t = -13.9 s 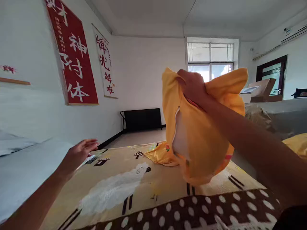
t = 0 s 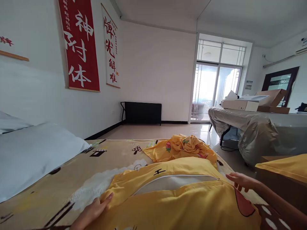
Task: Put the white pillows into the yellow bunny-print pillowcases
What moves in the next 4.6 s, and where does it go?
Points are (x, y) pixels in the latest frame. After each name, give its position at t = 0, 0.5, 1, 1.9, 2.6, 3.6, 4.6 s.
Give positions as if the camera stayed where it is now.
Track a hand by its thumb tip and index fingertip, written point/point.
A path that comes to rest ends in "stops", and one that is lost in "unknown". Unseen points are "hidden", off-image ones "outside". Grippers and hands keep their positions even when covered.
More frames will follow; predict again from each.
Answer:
yellow bunny-print pillowcase: (177, 198) (174, 195) (164, 192) (156, 183) (159, 193) (163, 195) (160, 191)
white pillow: (173, 183) (167, 175) (156, 200) (183, 190) (179, 192) hidden (173, 199)
left hand: (115, 192)/(104, 205) (116, 179)/(113, 192) (119, 179)/(120, 179) (194, 205)/(200, 199) (203, 200)/(198, 203) unknown
right hand: (225, 175)/(227, 180) (219, 167)/(221, 177) (215, 185)/(210, 183) (201, 175)/(198, 177) (200, 170)/(197, 168) (203, 168)/(202, 164) (206, 168)/(201, 166)

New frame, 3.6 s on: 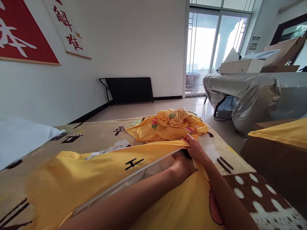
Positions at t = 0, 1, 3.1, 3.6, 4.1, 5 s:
white pillow: hidden (149, 184) hidden (169, 183) stops

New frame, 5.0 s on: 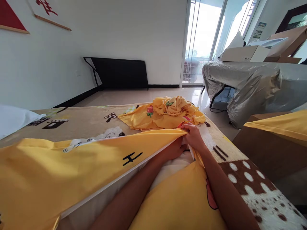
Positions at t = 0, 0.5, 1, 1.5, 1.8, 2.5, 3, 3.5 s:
left hand: (186, 145)/(187, 133) (185, 142)/(188, 136) (186, 142)/(188, 133) (185, 151)/(189, 142) (187, 150)/(191, 147) (186, 142)/(189, 136) (183, 140)/(185, 132) (182, 138)/(183, 135)
right hand: (185, 134)/(177, 131) (186, 138)/(179, 132) (187, 136)/(179, 133) (190, 134)/(184, 134) (189, 134)/(183, 134) (189, 135)/(179, 134) (187, 135)/(183, 137) (185, 134)/(179, 134)

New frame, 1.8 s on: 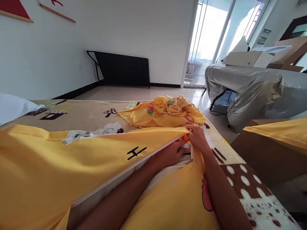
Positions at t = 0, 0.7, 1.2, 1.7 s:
yellow bunny-print pillowcase: (125, 171) (121, 167) (122, 167) (120, 167)
left hand: (186, 150)/(190, 147) (185, 142)/(189, 137) (183, 140)/(185, 133) (181, 138)/(183, 135)

